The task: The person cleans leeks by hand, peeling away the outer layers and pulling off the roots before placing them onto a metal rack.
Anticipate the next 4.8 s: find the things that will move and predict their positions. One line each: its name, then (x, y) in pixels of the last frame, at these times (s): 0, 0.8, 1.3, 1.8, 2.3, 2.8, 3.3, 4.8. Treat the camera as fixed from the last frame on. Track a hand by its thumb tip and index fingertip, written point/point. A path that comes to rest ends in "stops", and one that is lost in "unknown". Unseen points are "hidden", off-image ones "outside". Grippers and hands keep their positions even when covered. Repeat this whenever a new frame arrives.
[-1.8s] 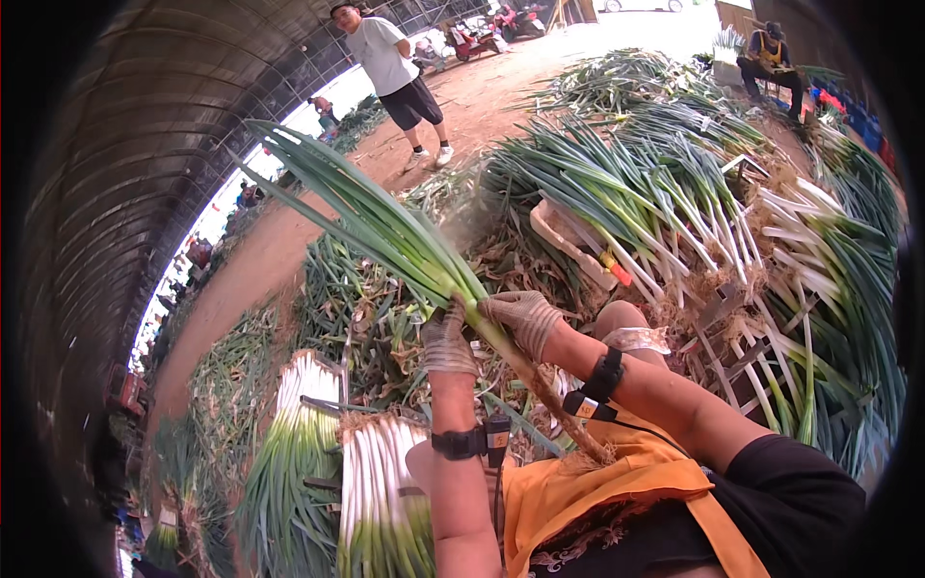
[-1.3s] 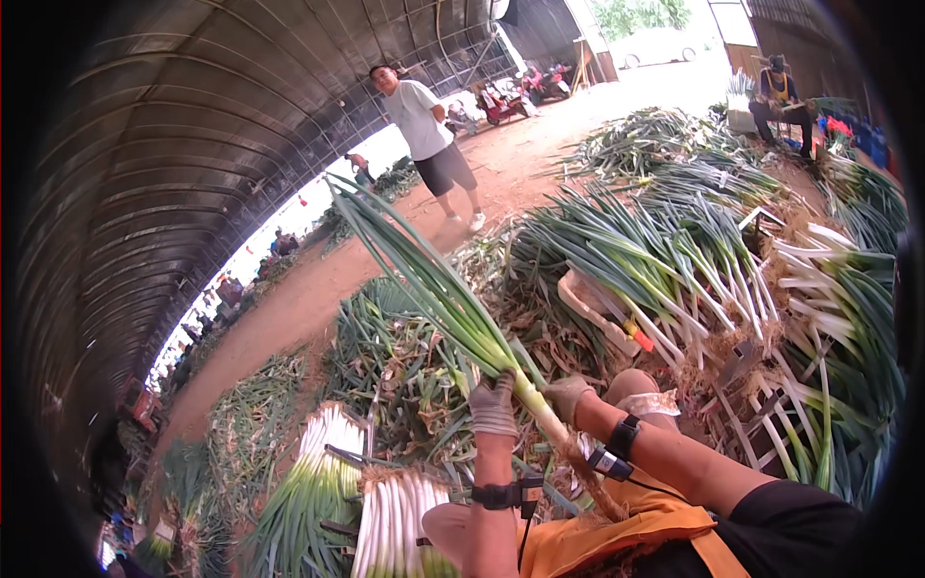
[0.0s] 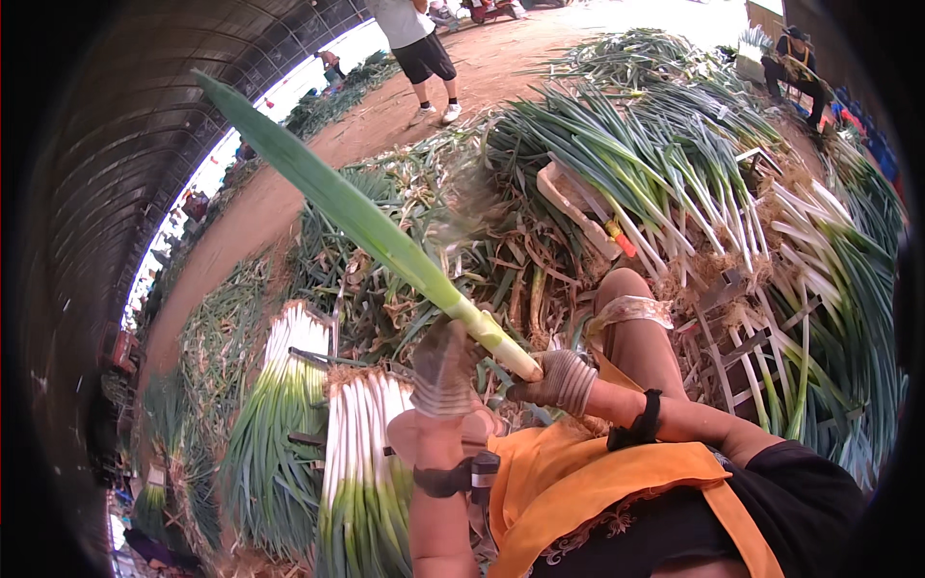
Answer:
long leek with green leaves: (457, 306) (471, 323) (454, 307) (463, 318) (445, 329) (450, 318) (417, 334) (395, 322)
left hand: (463, 328)/(465, 305) (483, 335)/(473, 309) (485, 348)/(480, 313) (483, 362)/(489, 357) (440, 341)/(464, 326) (520, 451)/(510, 439) (359, 309)/(374, 265) (385, 296)/(389, 291)
right hand: (507, 396)/(518, 381) (506, 394)/(513, 381) (515, 399)/(522, 389) (528, 413)/(532, 404) (512, 413)/(514, 401) (527, 392)/(527, 385) (490, 393)/(482, 379) (558, 379)/(558, 373)

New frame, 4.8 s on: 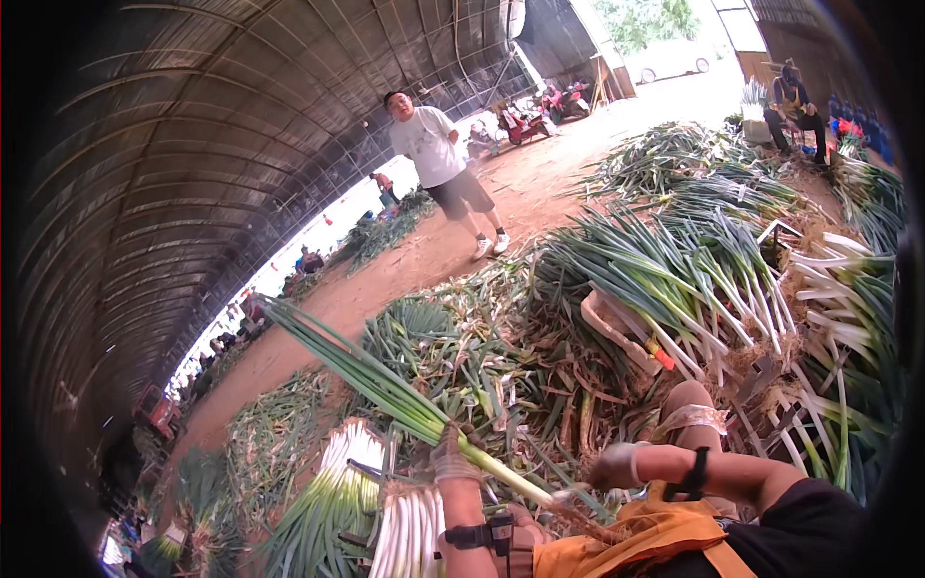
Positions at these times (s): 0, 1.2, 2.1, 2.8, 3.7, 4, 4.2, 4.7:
long leek with green leaves: (457, 444) (470, 454) (368, 477) (417, 527) (432, 506) (450, 478) (468, 484) (478, 490)
left hand: (449, 422)/(453, 418) (456, 432)/(461, 427) (346, 450)/(353, 450) (407, 517)/(413, 517) (410, 492)/(423, 495) (432, 461)/(438, 462) (454, 480)/(453, 462) (471, 483)/(482, 480)
right hand: (600, 488)/(600, 484) (561, 522)/(544, 509) (602, 524)/(600, 524) (579, 495)/(565, 491) (570, 514)/(550, 488) (541, 516)/(536, 492) (549, 527)/(542, 521) (549, 516)/(549, 512)

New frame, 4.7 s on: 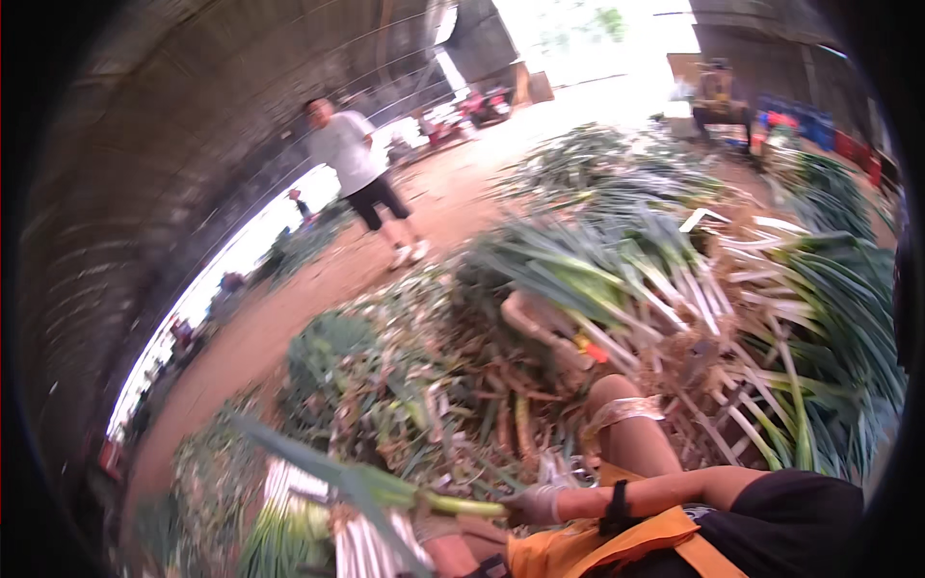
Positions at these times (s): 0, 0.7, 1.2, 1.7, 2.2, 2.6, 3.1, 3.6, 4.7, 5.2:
long leek with green leaves: (426, 501) (416, 522) (411, 521) (417, 517) (416, 515) (406, 465) (406, 450) (416, 487) (420, 497) (360, 502)
left hand: (417, 496)/(428, 491) (409, 519)/(400, 504) (406, 521)/(397, 502) (406, 514)/(401, 503) (400, 511)/(393, 498) (354, 461)/(365, 435) (404, 455)/(406, 433) (409, 476)/(409, 460) (421, 479)/(420, 483) (344, 478)/(354, 487)
right hand: (504, 520)/(504, 515) (497, 531)/(487, 523) (493, 535)/(492, 525) (503, 532)/(503, 520) (501, 532)/(487, 514) (499, 513)/(490, 501) (478, 510)/(477, 493) (492, 517)/(489, 519) (535, 522)/(529, 515) (600, 516)/(593, 521)

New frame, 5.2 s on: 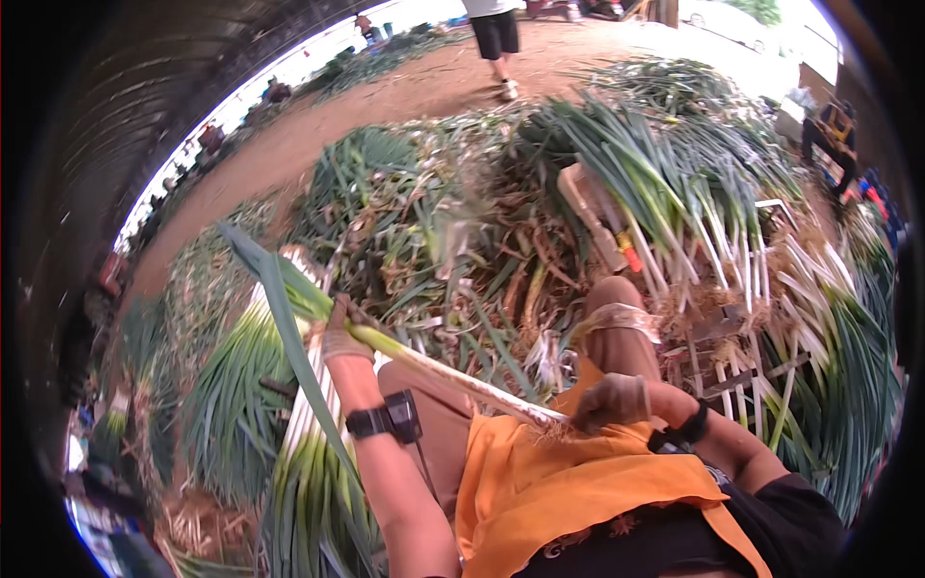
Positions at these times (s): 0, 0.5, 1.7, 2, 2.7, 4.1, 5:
long leek with green leaves: (347, 327) (345, 327) (425, 330) (425, 334) (425, 331) (433, 331) (477, 291)
left hand: (338, 295)/(346, 309) (337, 297)/(340, 302) (433, 312)/(426, 310) (433, 314)/(426, 311) (436, 314)/(423, 308) (451, 320)/(428, 303) (552, 362)/(550, 354)
right hand: (588, 427)/(578, 430) (511, 392)/(491, 343) (541, 406)/(535, 402) (519, 406)/(511, 386) (528, 407)/(521, 389) (531, 400)/(524, 391) (591, 332)/(586, 330)

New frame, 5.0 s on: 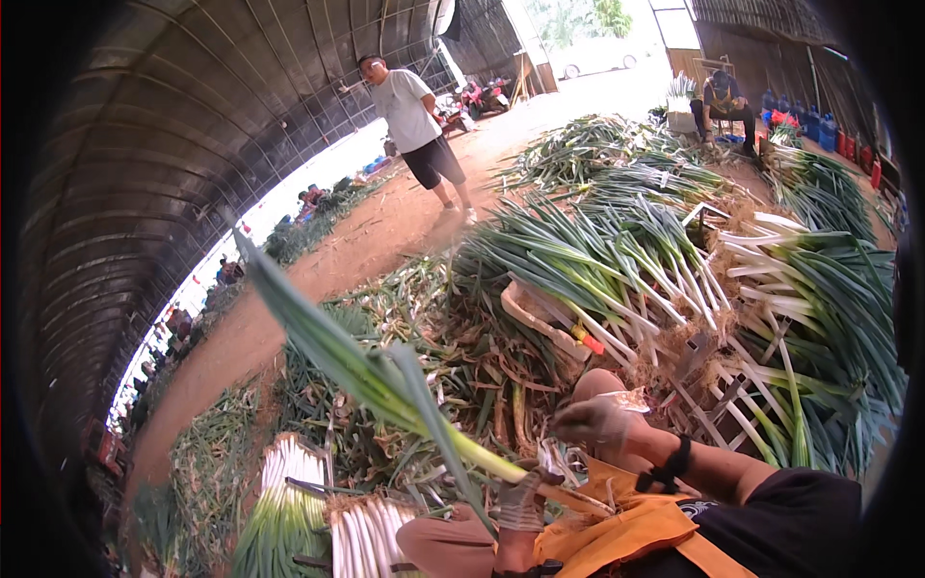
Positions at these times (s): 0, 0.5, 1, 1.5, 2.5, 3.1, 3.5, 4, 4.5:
long leek with green leaves: (451, 436) (450, 378) (434, 348) (438, 372) (429, 468) (426, 475) (418, 480) (392, 483) (332, 488)
left hand: (538, 470)/(534, 464) (563, 480)/(568, 475) (543, 492)/(555, 486) (486, 463)/(499, 446) (416, 461)/(425, 449) (423, 469)/(426, 455) (404, 476)/(411, 458) (368, 475)/(375, 460) (296, 480)/(304, 456)
right hand: (559, 435)/(556, 432) (469, 431)/(470, 423) (448, 405)/(448, 394) (439, 409)/(442, 400) (532, 508)/(513, 492) (533, 503)/(517, 494) (537, 483)/(524, 498) (536, 450)/(523, 456) (545, 473)/(523, 459)

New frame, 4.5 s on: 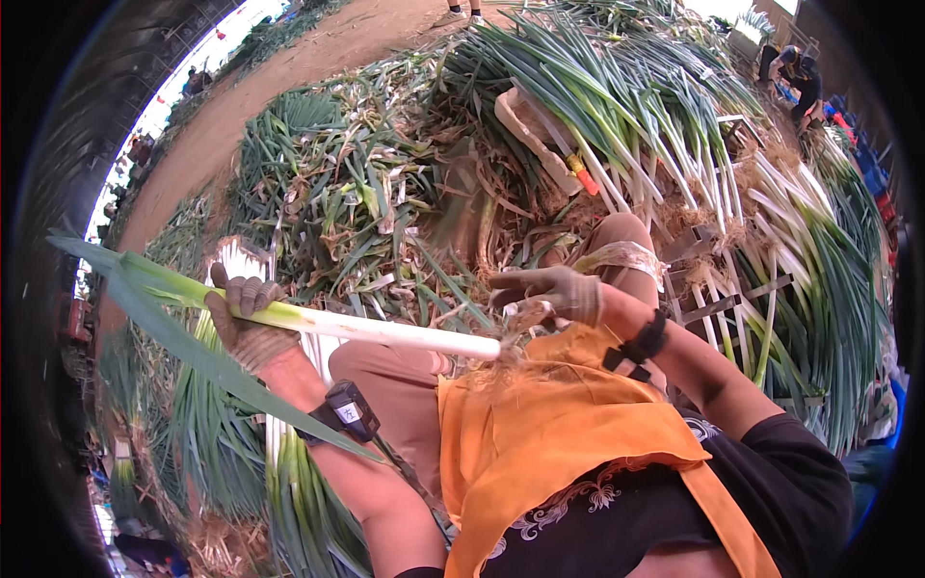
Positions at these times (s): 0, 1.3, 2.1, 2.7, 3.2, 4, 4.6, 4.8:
long leek with green leaves: (254, 308) (245, 336) (288, 330) (322, 295) (439, 317) (476, 315) (455, 335) (463, 328)
left hand: (212, 301)/(223, 266) (217, 323)/(228, 302) (254, 315)/(266, 306) (196, 316)/(226, 270) (327, 443)/(336, 413) (464, 332)/(460, 327) (464, 349)/(451, 345) (467, 346)/(447, 340)
right hand: (520, 319)/(495, 291) (568, 327)/(562, 328) (603, 314)/(587, 301) (546, 316)/(538, 300) (590, 207)/(585, 206) (456, 299)/(451, 276) (572, 164)/(576, 160) (489, 322)/(485, 302)

